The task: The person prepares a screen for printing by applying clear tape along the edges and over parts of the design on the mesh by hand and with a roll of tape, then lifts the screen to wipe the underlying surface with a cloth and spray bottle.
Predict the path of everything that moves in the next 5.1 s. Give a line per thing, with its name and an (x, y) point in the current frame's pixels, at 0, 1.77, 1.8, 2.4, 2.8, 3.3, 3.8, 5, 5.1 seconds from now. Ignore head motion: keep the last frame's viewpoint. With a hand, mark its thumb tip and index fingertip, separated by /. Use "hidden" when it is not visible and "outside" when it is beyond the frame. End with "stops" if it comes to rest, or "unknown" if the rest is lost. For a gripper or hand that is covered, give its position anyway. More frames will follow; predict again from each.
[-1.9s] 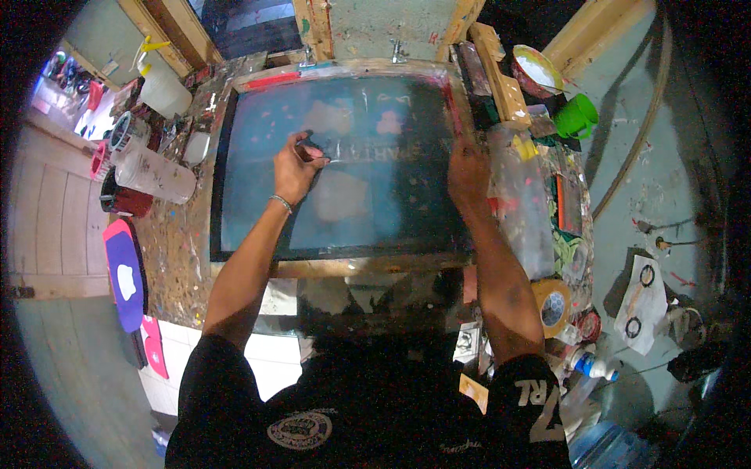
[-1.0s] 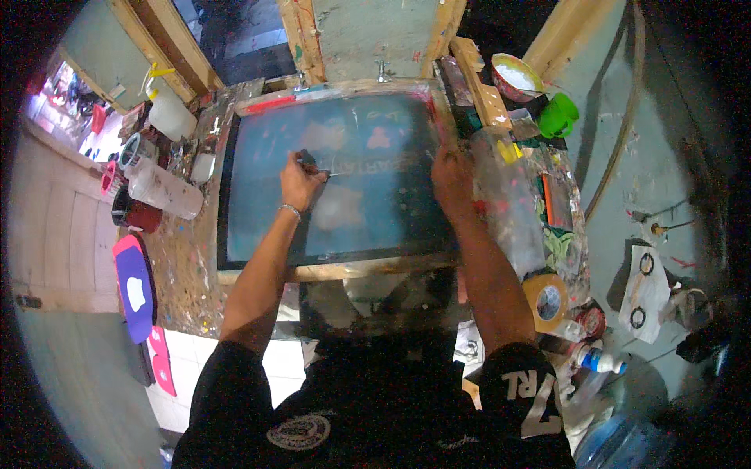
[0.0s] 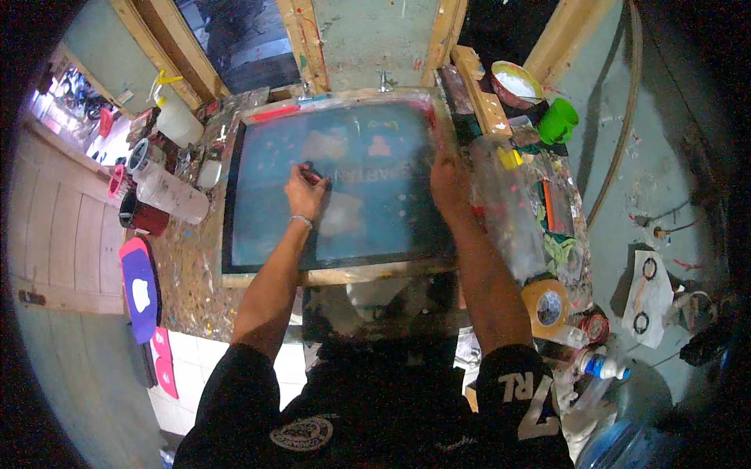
roll of clear packing tape: (544, 307) (544, 307) (544, 307) (544, 307) (544, 307) (544, 307) hidden (471, 372) (462, 372)
left hand: (324, 180)/(309, 170) (361, 172)/(333, 151) (362, 173)/(333, 152) (364, 171)/(333, 148) (350, 170)/(323, 150) (334, 167)/(309, 146) (365, 200)/(365, 179) (480, 357)/(488, 344) (468, 354)/(477, 342)
right hand: (441, 161)/(446, 152) (404, 168)/(420, 149) (404, 169)/(421, 148) (427, 163)/(440, 134) (432, 168)/(441, 138) (440, 160)/(450, 136) (542, 249)/(557, 227) (490, 357)/(487, 349) (469, 364)/(475, 343)

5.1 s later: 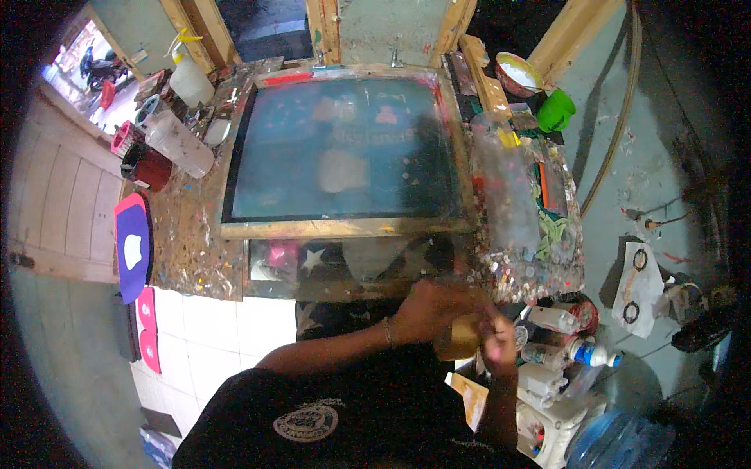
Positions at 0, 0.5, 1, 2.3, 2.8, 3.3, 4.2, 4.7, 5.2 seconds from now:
roll of clear packing tape: (459, 338) (441, 356) (481, 357) (553, 277) (555, 271) stops
strip of clear tape: hidden (405, 258) (276, 356) (197, 347) (180, 332) (386, 131) (383, 136) (384, 130) (407, 126)
left hand: (467, 315)/(476, 304) (352, 178)/(368, 172) (48, 337)/(36, 303) (114, 246)/(121, 257) (143, 225)/(139, 226) (316, 129)/(315, 129) (332, 135)/(324, 134) (333, 127)/(321, 131) (402, 137)/(405, 132)
right hand: (467, 326)/(473, 305) (436, 369)/(433, 327) (475, 390)/(463, 364) (540, 286)/(564, 261) (541, 348)/(550, 307) (453, 128)/(457, 125) (446, 134)/(446, 109) (445, 112)/(453, 117) (448, 108)/(457, 110)

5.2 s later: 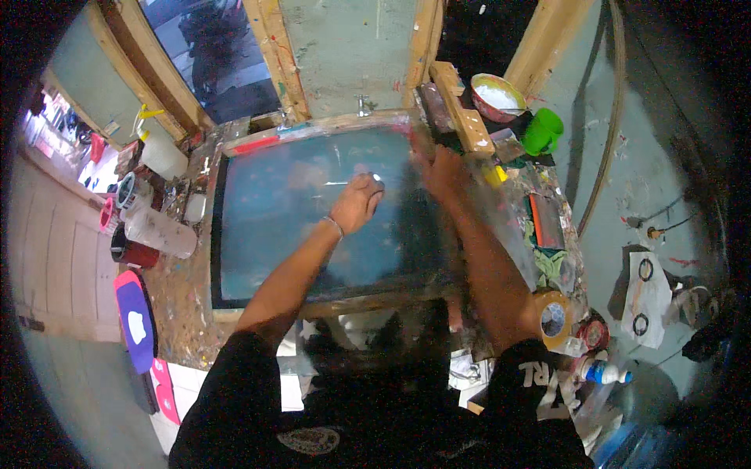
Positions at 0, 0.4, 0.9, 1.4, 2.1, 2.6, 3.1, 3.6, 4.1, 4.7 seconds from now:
roll of clear packing tape: (552, 319) (552, 319) (552, 319) (550, 315) (455, 389) (421, 406) (463, 407) (503, 436) (561, 310) (553, 304)
strip of clear tape: hidden hidden hidden hidden hidden (341, 337) (273, 423) (305, 458) (206, 423) (193, 407)
left hand: (378, 195)/(381, 189) (390, 187)/(393, 178) (391, 191)/(386, 177) (467, 343)/(472, 324) (455, 370)/(460, 353) (270, 264)/(283, 256) (93, 421)/(73, 399) unknown
right hand: (422, 155)/(434, 154) (482, 156)/(488, 157) (578, 267)/(576, 264) (527, 313)/(531, 312) (465, 379)/(481, 340) (423, 427)/(411, 374) (457, 447)/(446, 426) (513, 433)/(512, 414) (532, 312)/(541, 309) (511, 442)/(513, 380)

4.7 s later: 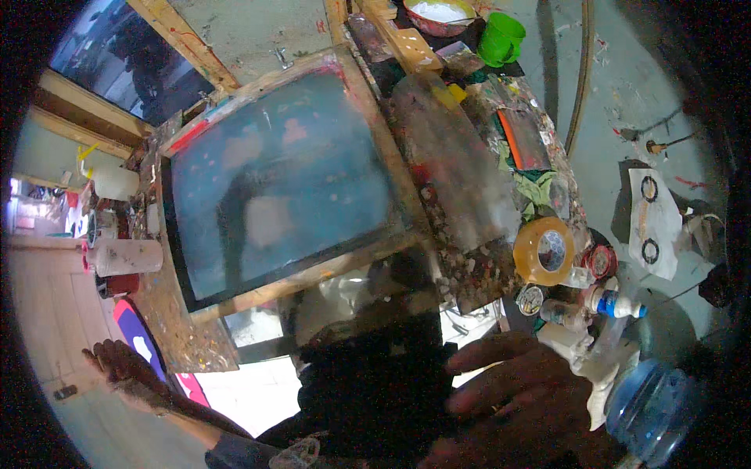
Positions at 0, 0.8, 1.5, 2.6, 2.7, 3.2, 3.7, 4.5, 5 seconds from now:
strip of clear tape: (194, 416) (294, 140) (297, 134) (304, 132) (303, 130) (299, 125) (298, 127) (308, 129) (316, 129)
left hand: (97, 363)/(106, 367) (234, 169)/(228, 159) (251, 164)/(242, 151) (252, 150)/(251, 152) (246, 151)/(244, 155) (245, 152)/(242, 160) (246, 156)/(241, 156) (270, 137)/(270, 125) (267, 145)/(273, 138)
right hand: (465, 467)/(454, 404) (369, 108)/(374, 101) (361, 106)/(359, 90) (353, 94)/(354, 81) (352, 91)/(357, 81) (356, 89)/(352, 76) (371, 100)/(365, 93) (363, 121)/(357, 115) (366, 118)/(364, 111)

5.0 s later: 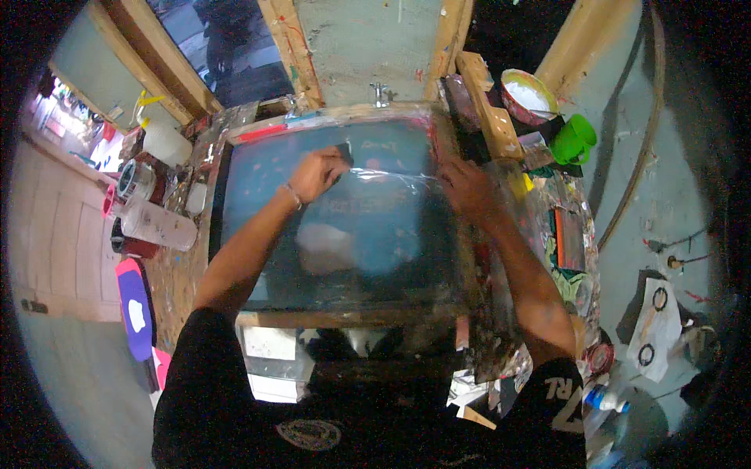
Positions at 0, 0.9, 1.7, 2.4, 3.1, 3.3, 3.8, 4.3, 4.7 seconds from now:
strip of clear tape: (393, 176) (382, 191) (383, 210) (374, 185) (378, 173) (380, 178) (379, 188) (380, 194) (387, 185)
left hand: (339, 173)/(347, 168) (328, 197)/(326, 197) (324, 237)/(325, 235) (306, 185)/(308, 175) (303, 177)/(308, 178) (311, 185)/(316, 177) (318, 197)/(319, 187) (332, 194)/(330, 168) (365, 191)/(369, 186)
right hand: (444, 182)/(443, 175) (438, 194)/(435, 188) (450, 219)/(447, 214) (452, 181)/(449, 169) (451, 181)/(449, 167) (448, 187)/(446, 170) (446, 189)/(441, 178) (436, 190)/(433, 178) (412, 188)/(415, 189)

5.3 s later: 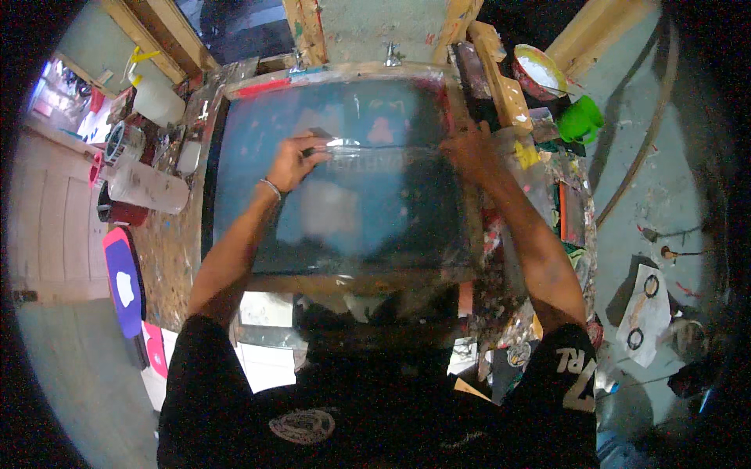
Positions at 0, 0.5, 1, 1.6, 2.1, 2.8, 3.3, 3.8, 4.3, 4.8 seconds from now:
wooden screen printing frame with blue mesh: (337, 172) (337, 172) (346, 175) (338, 127) (327, 159) (336, 168) (349, 157) (316, 25) (281, 37) (328, 41)
strip of clear tape: (383, 149) (380, 145) (380, 145) (368, 135) (356, 124) (367, 144) (389, 136) hidden hidden hidden
translucent plastic sheet: (524, 199) (524, 199) (524, 199) (456, 232) (395, 247) (394, 242) stops
translucent white plastic bottle: (148, 186) (148, 186) (148, 186) (148, 186) (148, 186) (148, 186) (148, 186) (148, 186) (124, 191) (409, 317)
left hand: (329, 154)/(329, 148) (303, 190)/(300, 164) (347, 286)/(334, 260) (296, 234)/(268, 191) (323, 274)/(291, 246) (333, 287)/(316, 269) (289, 262)/(270, 229) outside outside outside
right hand: (449, 152)/(444, 146) (446, 170)/(444, 140) (436, 305)/(443, 283) (444, 301)/(457, 272) (365, 318)/(368, 295) (421, 319)/(423, 301) (567, 262)/(567, 251) (305, 230)/(299, 202) (135, 227)/(138, 180) (384, 323)/(407, 258)

